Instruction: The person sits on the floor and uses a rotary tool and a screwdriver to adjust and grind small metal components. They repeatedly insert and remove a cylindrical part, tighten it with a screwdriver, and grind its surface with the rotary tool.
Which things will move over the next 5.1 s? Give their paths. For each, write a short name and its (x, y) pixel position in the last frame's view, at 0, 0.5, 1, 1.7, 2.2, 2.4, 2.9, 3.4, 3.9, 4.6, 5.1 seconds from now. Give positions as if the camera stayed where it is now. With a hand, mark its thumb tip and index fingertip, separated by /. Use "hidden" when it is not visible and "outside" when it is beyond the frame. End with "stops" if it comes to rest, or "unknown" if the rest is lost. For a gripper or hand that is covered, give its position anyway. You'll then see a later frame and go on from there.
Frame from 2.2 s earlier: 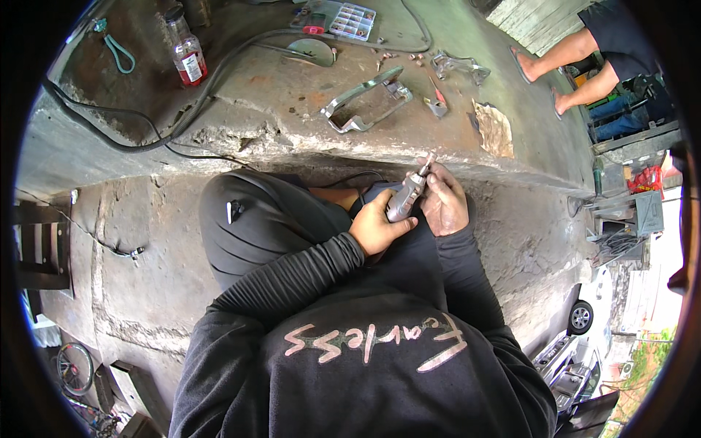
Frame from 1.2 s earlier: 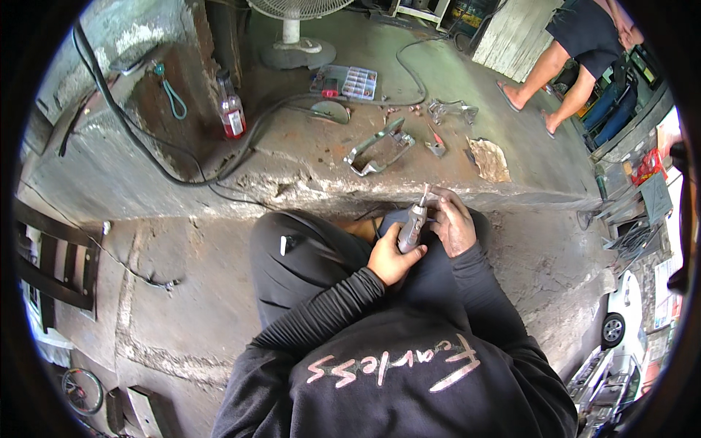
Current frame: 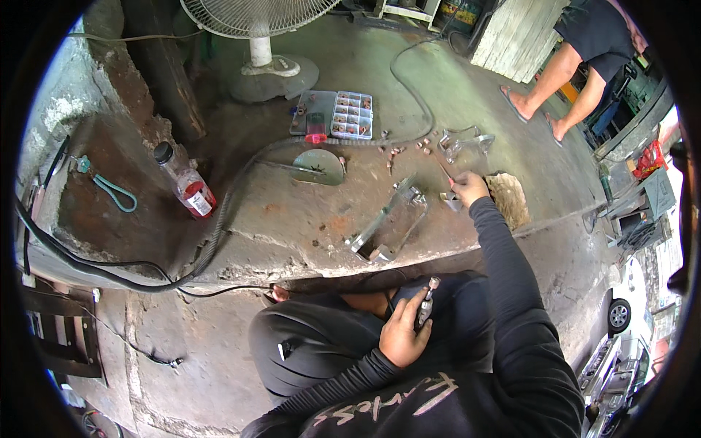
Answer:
gray rotary tool: (424, 311) (424, 316) (434, 338) (436, 342) (436, 343) (435, 342) (435, 343) (434, 343) stops
red-handled screwdriver: (448, 174) (472, 217) (491, 283) (491, 292) (487, 289) (492, 291) (489, 293) (484, 294) (485, 296) (484, 288) (488, 285)
worn sanding sleeve: (434, 283) (435, 289) (447, 315) (451, 321) (451, 321) (449, 319) (450, 320) (447, 320) (444, 318) (441, 321) (443, 325)
left hand: (428, 323)/(421, 289) (427, 328)/(422, 295) (434, 344)/(441, 316) (435, 348)/(446, 320) (436, 346)/(448, 320) (434, 346)/(445, 318) (435, 346)/(447, 319) (433, 345)/(444, 319) (431, 345)/(440, 318) (431, 346)/(439, 321) (430, 348)/(442, 324)
right hand: (451, 183)/(456, 181) (491, 214)/(493, 197) (515, 268)/(516, 241) (515, 278)/(515, 251) (508, 274)/(511, 246) (513, 272)/(516, 246) (510, 275)/(513, 248) (511, 281)/(500, 256) (511, 295)/(502, 271) (506, 282)/(493, 275) (510, 277)/(500, 278)

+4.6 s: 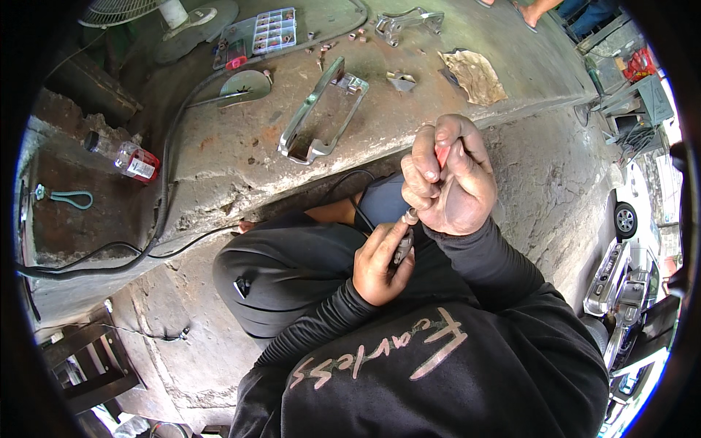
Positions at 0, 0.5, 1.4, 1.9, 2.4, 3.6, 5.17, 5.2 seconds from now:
gray rotary tool: (403, 246) (405, 250) (401, 246) (400, 246) (412, 257) (415, 258) (407, 255) (407, 255)
red-handled screwdriver: (441, 161) (448, 157) (437, 170) (435, 172) (434, 184) (474, 189) (447, 185) (448, 185)
worn sanding sleeve: (411, 217) (415, 222) (408, 215) (408, 216) (428, 231) (430, 232) (419, 224) (419, 223)
left hand: (407, 249)/(403, 215) (408, 251)/(408, 219) (404, 247)/(401, 212) (404, 246)/(401, 211) (413, 256)/(422, 228) (417, 263)/(423, 231) (409, 255)/(410, 221) (409, 256)/(411, 221)
right hand: (463, 146)/(439, 137) (470, 139)/(453, 141) (468, 152)/(448, 123) (437, 152)/(427, 119) (431, 160)/(405, 134) (513, 165)/(485, 122) (480, 173)/(458, 145) (478, 173)/(455, 144)

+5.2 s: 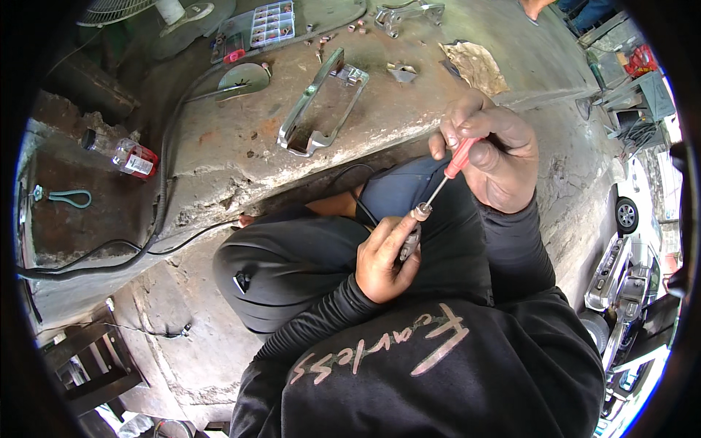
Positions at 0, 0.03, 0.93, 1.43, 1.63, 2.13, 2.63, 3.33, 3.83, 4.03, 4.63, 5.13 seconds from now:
gray rotary tool: (410, 243) (410, 243) (410, 237) (409, 238) (412, 242) (413, 238) (411, 240) (434, 249) (437, 253) stops
red-handled screwdriver: (452, 170) (453, 169) (448, 166) (448, 167) (452, 166) (455, 170) (451, 168) (499, 202) (515, 227) (523, 236) (491, 239) (485, 235)
worn sanding sleeve: (422, 211) (422, 211) (420, 207) (419, 208) (426, 213) (425, 207) (423, 208) (462, 235) (467, 240) stops
left hand: (412, 243)/(413, 208) (412, 244)/(414, 208) (412, 237)/(413, 202) (412, 238)/(414, 204) (415, 242)/(419, 210) (414, 240)/(416, 205) (413, 239)/(416, 205) (428, 260)/(452, 230) (429, 264)/(461, 237) (429, 264)/(463, 241) (430, 264)/(463, 240) (429, 261)/(460, 234)
right hand: (486, 157)/(462, 129) (484, 158)/(460, 128) (475, 147)/(456, 110) (479, 139)/(449, 113) (484, 134)/(451, 111) (468, 160)/(458, 117) (472, 152)/(444, 116) (517, 196)/(511, 182) (537, 239)/(533, 211) (539, 245)/(541, 232) (520, 244)/(517, 231) (513, 242)/(510, 228)

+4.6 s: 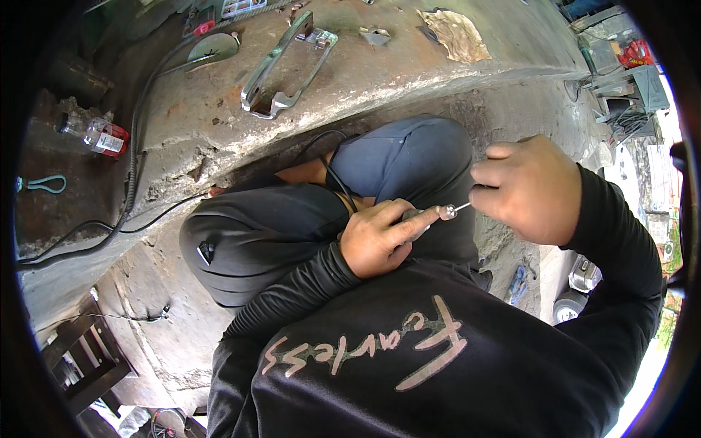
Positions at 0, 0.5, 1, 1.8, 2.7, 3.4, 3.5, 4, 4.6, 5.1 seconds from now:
gray rotary tool: (414, 223) (412, 221) (410, 218) (407, 215) (402, 214) (405, 203) (400, 202) (383, 192) (386, 196) (386, 197)
red-handled screwdriver: (467, 206) (460, 202) (458, 195) (453, 187) hidden hidden hidden (419, 131) (428, 123) (409, 145)
worn sanding sleeve: (447, 212) (444, 207) (440, 201) (438, 196) (429, 189) (433, 177) (423, 173) (400, 160) (406, 165) (405, 167)
left hand: (402, 235)/(437, 208) (402, 232)/(433, 203) (400, 228)/(431, 197) (398, 225)/(426, 192) (402, 224)/(400, 191) (408, 216)/(405, 177) (401, 216)/(398, 177) (385, 202)/(382, 158) (387, 207)/(389, 158) (387, 208)/(389, 159)
right hand: (500, 213)/(496, 198) (492, 210)/(487, 195) (488, 203)/(486, 194) (486, 200)/(479, 192) (428, 203)/(420, 193) (437, 182)/(429, 172) (429, 185)/(412, 171) (453, 120)/(433, 117) (447, 134)/(440, 133) (435, 151)/(437, 141)

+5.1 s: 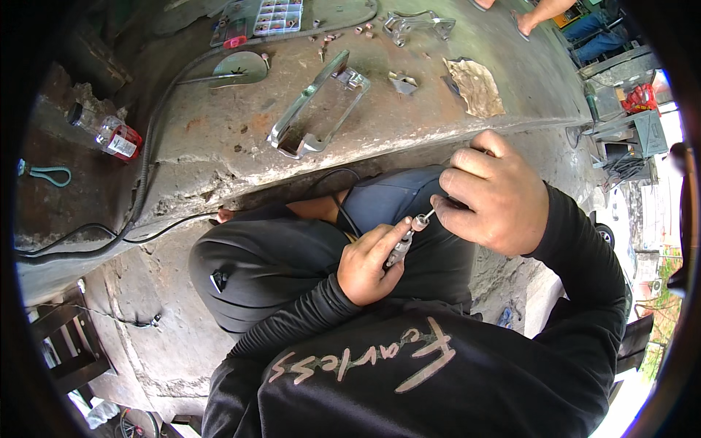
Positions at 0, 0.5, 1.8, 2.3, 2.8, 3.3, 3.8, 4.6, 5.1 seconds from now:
gray rotary tool: (399, 249) (401, 249) (398, 248) (398, 249) (400, 251) (399, 249) (405, 254) (402, 252) (384, 238)
red-handled screwdriver: (433, 211) (434, 213) (447, 205) (466, 190) (464, 202) (467, 197) (468, 198) (427, 223) (422, 70)
left hand: (396, 256)/(409, 216) (397, 257)/(411, 216) (396, 258)/(411, 216) (395, 257)/(410, 216) (395, 259)/(412, 218) (396, 258)/(411, 217) (399, 264)/(419, 222) (405, 261)/(408, 227) (390, 244)/(380, 214)
right hand: (455, 220)/(458, 210) (458, 218)/(460, 206) (475, 208)/(472, 188) (485, 175)/(475, 173) (478, 197)/(476, 192) (488, 192)/(488, 181) (485, 191)/(478, 183) (428, 238)/(427, 221) (414, 94)/(425, 76)

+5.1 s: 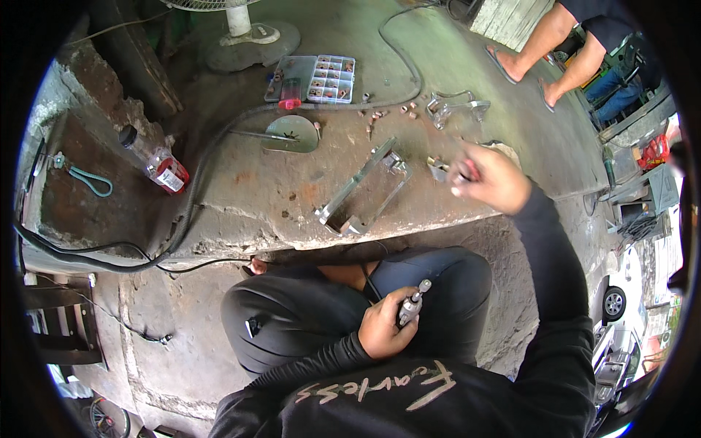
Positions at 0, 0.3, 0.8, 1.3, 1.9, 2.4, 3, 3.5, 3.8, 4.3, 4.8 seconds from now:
gray rotary tool: (409, 311) (399, 304) (397, 303) (398, 307) (402, 305) (403, 304) (405, 305) (406, 307) stops
red-handled screwdriver: (466, 168) (421, 110) (418, 102) (450, 204) (450, 265) (458, 267) (452, 273) (464, 277) (471, 299) (472, 278) (473, 272)
pink sanding sleeve: hidden hidden hidden (422, 219) (416, 271) (428, 273) (423, 274) (425, 278) (422, 281) (425, 276) (427, 276)
left hand: (413, 316)/(409, 290) (408, 307)/(398, 283) (409, 311)/(394, 283) (409, 312)/(400, 285) (410, 314)/(403, 284) (410, 315)/(405, 284) (409, 313)/(405, 285) (409, 314)/(407, 285) (411, 316)/(411, 284) stops
right hand: (456, 189)/(467, 174) (409, 127)/(419, 120) (412, 112)/(415, 104) (435, 217)/(451, 209) (428, 276)/(449, 267) (433, 276)/(458, 271) (426, 279)/(451, 280) (425, 284)/(456, 282) (424, 291)/(449, 295) (430, 278)/(454, 283) (432, 275)/(458, 280)

